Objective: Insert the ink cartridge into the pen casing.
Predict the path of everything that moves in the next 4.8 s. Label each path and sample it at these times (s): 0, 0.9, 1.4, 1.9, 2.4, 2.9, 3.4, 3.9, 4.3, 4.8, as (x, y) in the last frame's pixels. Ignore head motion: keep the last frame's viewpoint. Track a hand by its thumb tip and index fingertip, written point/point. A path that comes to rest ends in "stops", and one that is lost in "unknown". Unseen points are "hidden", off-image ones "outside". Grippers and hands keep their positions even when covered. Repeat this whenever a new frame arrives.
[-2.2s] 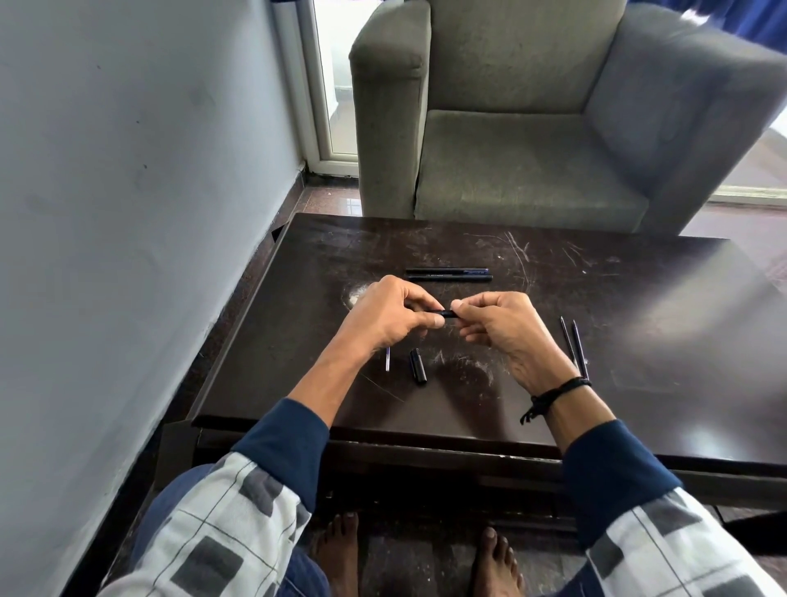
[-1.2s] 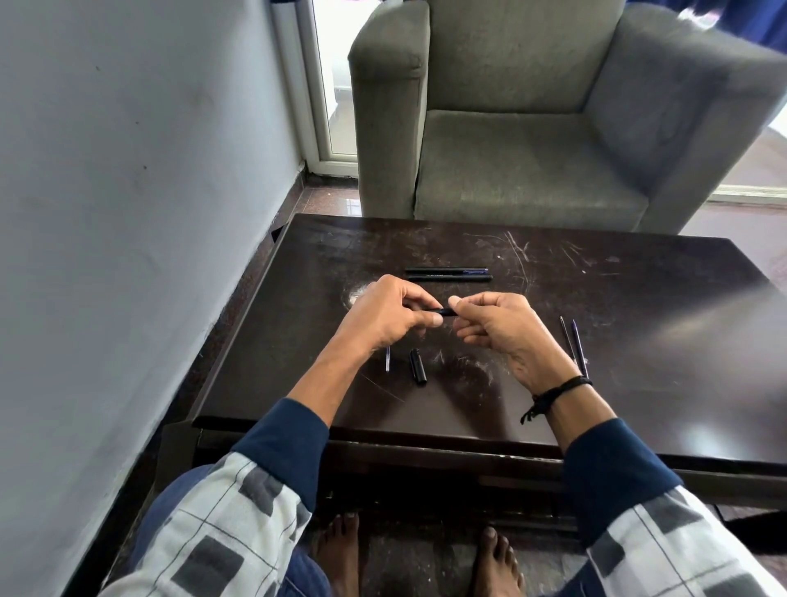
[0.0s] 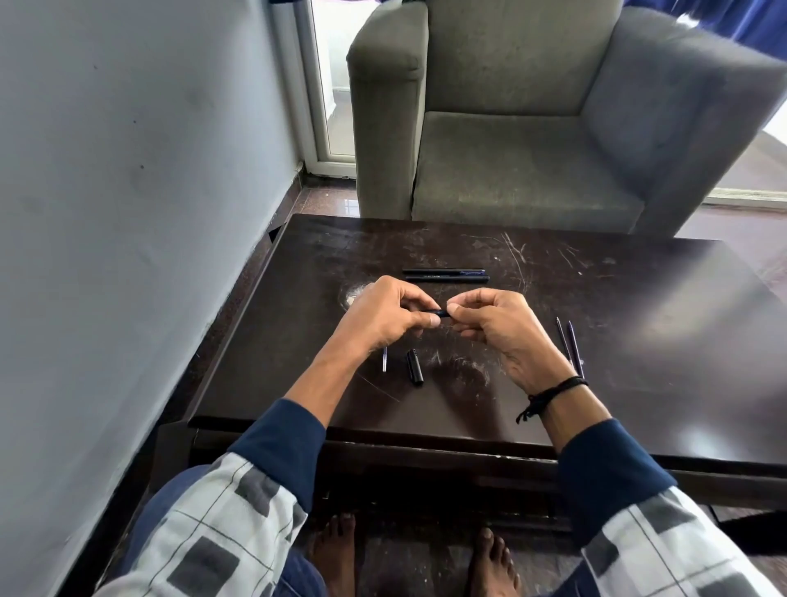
blue pen tip section: (445, 314) (445, 313) (446, 312) (455, 307) (498, 289) (459, 364) (431, 335) stops
blue ink cartridge: hidden hidden hidden (440, 309) (454, 298) (445, 285) (461, 292) (470, 288) (525, 274) (593, 347)
left hand: (440, 322)/(440, 313) (441, 323)/(440, 314) (441, 321)/(440, 313) (439, 314)/(437, 315) (427, 306)/(426, 309) (422, 295)/(421, 300) (438, 304)/(435, 307) (441, 307)/(439, 309) (440, 308)/(441, 310) (437, 303)/(438, 305)
right hand: (448, 310)/(450, 309) (445, 302)/(448, 310) (448, 309)/(449, 305) (460, 304)/(463, 294) (502, 284)/(509, 278) (447, 359)/(465, 336) (445, 299)/(449, 309) (468, 290)/(467, 294) (521, 272)/(515, 277) (597, 354)/(605, 352)

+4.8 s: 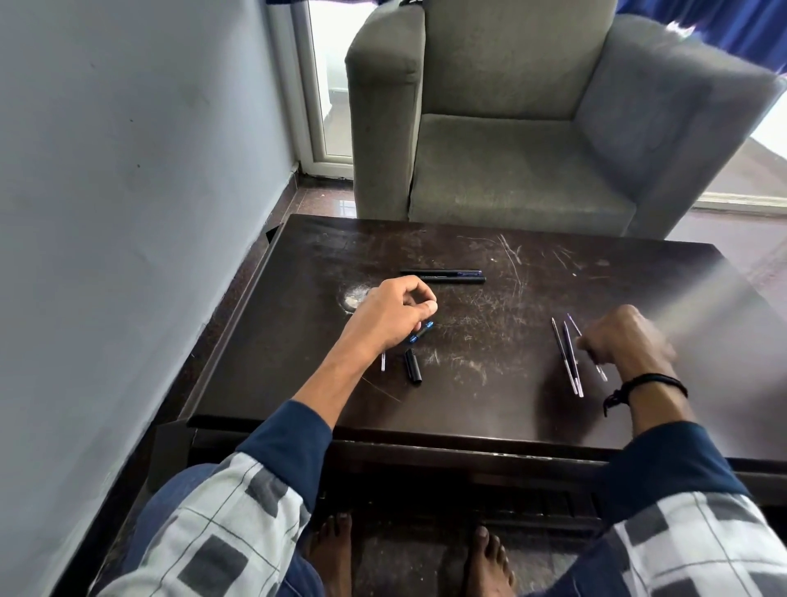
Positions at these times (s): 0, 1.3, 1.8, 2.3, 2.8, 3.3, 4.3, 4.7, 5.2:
black pen barrel: hidden hidden hidden hidden hidden hidden (365, 297) (372, 293) (381, 311)
blue ink cartridge: (587, 347) (576, 355) (578, 357) (578, 366) (578, 358) stops
blue ink cartridge: (382, 361) (382, 361) (382, 361) (382, 361) (382, 361) (382, 361) (399, 326) (408, 286) (451, 277)
left hand: (435, 303)/(436, 305) (432, 306)/(433, 308) (434, 309)/(435, 313) (437, 310)/(437, 313) (436, 307)/(436, 310) (429, 309)/(432, 305) (360, 305)/(374, 299) (367, 300)/(380, 293) (395, 311)/(409, 301)
right hand: (591, 354)/(599, 352) (566, 341)/(584, 346) (574, 335)/(591, 336) (575, 332)/(586, 333) (571, 324)/(573, 322) (497, 308)/(506, 314) (388, 361)/(377, 364) (405, 321)/(383, 308) (431, 294)/(426, 286)

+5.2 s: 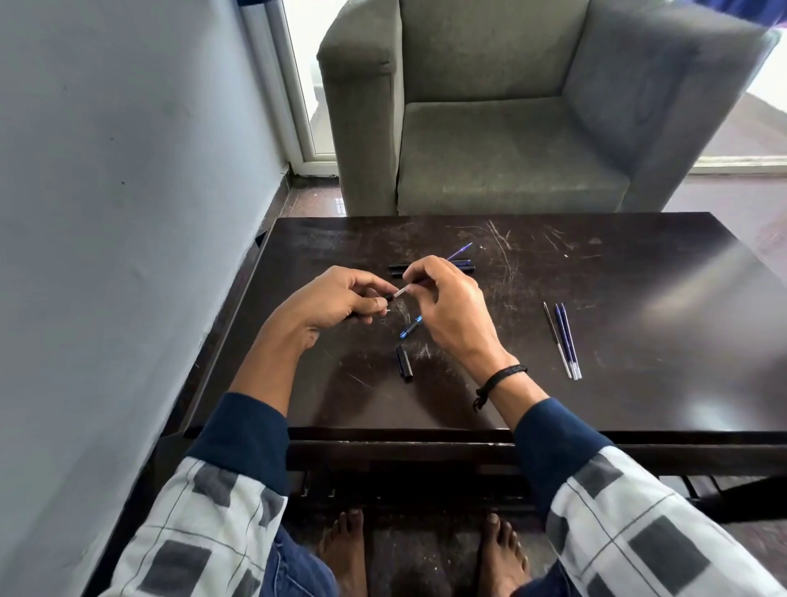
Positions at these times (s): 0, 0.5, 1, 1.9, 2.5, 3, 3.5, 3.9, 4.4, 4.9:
black pen barrel: (366, 309) (357, 318) (365, 316) (374, 314) (384, 316) (412, 303) (397, 294) (384, 294) (383, 297) (384, 309)
blue pen tip section: (411, 327) (411, 327) (411, 327) (411, 327) (411, 327) (411, 327) (411, 327) (411, 327) (423, 336) (448, 298)
blue ink cartridge: (433, 270) (434, 278) (421, 291) (413, 299) (424, 312) (441, 302) (432, 293) (419, 290) (414, 291) (417, 305)
left hand: (380, 308)/(394, 296) (387, 309)/(396, 303) (388, 309)/(396, 303) (396, 307)/(404, 306) (403, 320)/(412, 316) (430, 310)/(435, 307) (417, 300)/(420, 300) (405, 294)/(407, 298) (399, 300)/(402, 299) (387, 316)/(401, 312)
right hand: (415, 288)/(409, 280) (411, 296)/(399, 282) (430, 289)/(415, 285) (422, 294)/(412, 295) (432, 309)/(421, 312) (447, 302)/(438, 299) (440, 302)/(433, 282) (464, 299)/(457, 286) (424, 337)/(416, 332) (452, 303)/(447, 298)

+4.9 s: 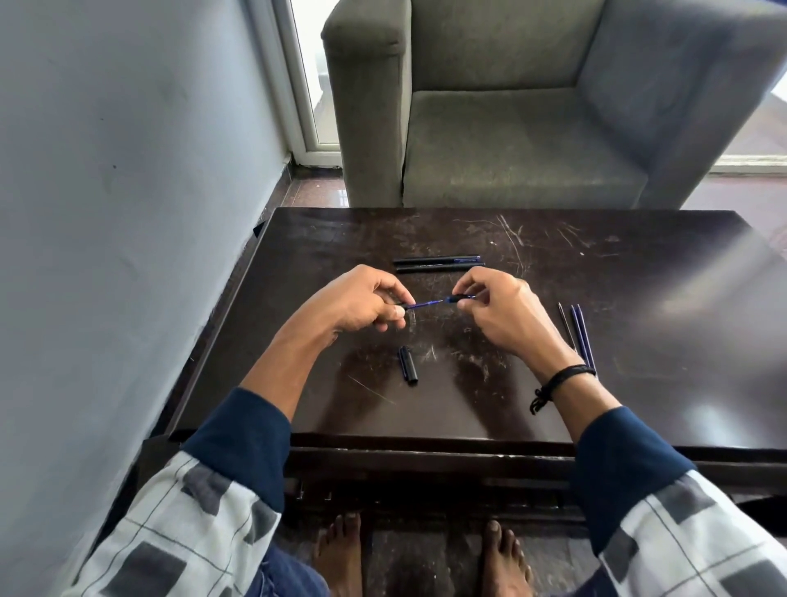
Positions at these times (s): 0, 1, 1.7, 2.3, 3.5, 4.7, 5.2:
black pen barrel: (389, 308) (390, 313) (416, 309) (413, 308) (378, 318) (413, 306) (412, 308)
blue pen tip section: (459, 298) (457, 303) (436, 308) (433, 307) (433, 300) (433, 304) (432, 308)
left hand: (392, 315)/(406, 311) (396, 316)/(408, 315) (417, 324)/(422, 310) (416, 325)/(422, 308) (413, 305)/(423, 312) (413, 313)/(421, 305) (415, 319)/(422, 306)
right hand: (462, 303)/(457, 298) (459, 305)/(452, 301) (446, 312)/(445, 301) (441, 312)/(442, 307) (444, 305)/(444, 292) (440, 291)/(444, 313) (435, 293)/(442, 321)

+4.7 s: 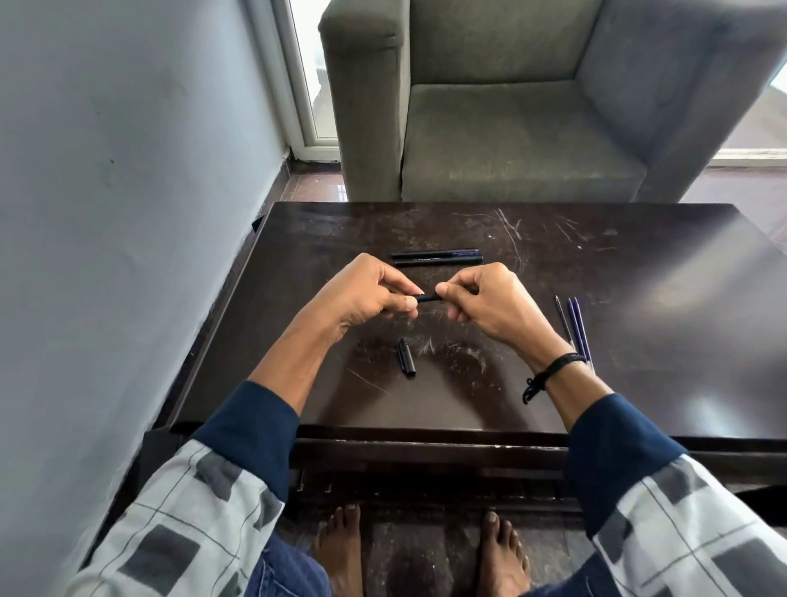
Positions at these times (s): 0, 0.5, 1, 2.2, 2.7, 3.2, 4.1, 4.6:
black pen barrel: (411, 299) (410, 301) (409, 298) (407, 304) (389, 285) (393, 286) (411, 294) (413, 296)
blue pen tip section: (430, 297) (429, 301) (425, 298) (421, 306) (409, 280) (414, 280) hidden hidden
black pen cap: (406, 357) (406, 357) (406, 357) (406, 357) (406, 357) (407, 349) (443, 285) (434, 291)
left hand: (411, 306)/(419, 298) (413, 312)/(420, 299) (415, 313)/(421, 297) (411, 315)/(419, 302) (383, 296)/(389, 287) (389, 299)/(396, 285) (405, 310)/(416, 292) (410, 307)/(410, 302)
right hand: (437, 284)/(442, 306) (433, 286)/(440, 314) (428, 293)/(434, 305) (426, 302)/(435, 325) (417, 311)/(444, 326) (409, 359)/(400, 341) (449, 280)/(460, 276) (443, 285)/(454, 279)

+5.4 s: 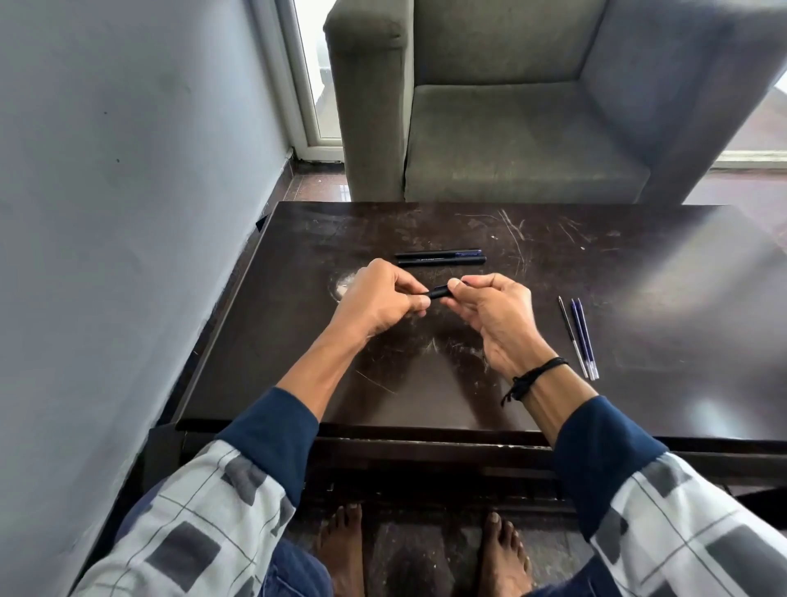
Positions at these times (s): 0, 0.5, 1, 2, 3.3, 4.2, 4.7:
black pen barrel: (428, 294) (435, 279) (444, 266) (440, 268) (440, 268) (466, 289) (507, 323)
black pen cap: (441, 292) (467, 275) (473, 265) (475, 268) (475, 268) hidden hidden
blue ink cartridge: (588, 338) (588, 338) (588, 338) (588, 338) (588, 338) (588, 338) (387, 336)
pair of spare ink cartridges: (578, 338) (578, 338) (578, 338) (576, 335) (374, 345) (374, 345) (379, 334)
pair of black pens: (440, 257) (440, 257) (440, 257) (440, 257) (440, 257) (457, 280) (491, 314)
left hand: (428, 304)/(429, 300) (411, 286)/(411, 275) (401, 270)/(407, 264) (387, 274)/(392, 269) (361, 303)/(362, 298) (373, 299)/(371, 290) (391, 402)/(397, 349)
right hand: (450, 287)/(464, 285) (479, 276)/(484, 273) (486, 261)/(492, 260) (573, 327)/(570, 310) (403, 310)/(392, 302) (443, 304)/(438, 299) (489, 348)/(480, 336)

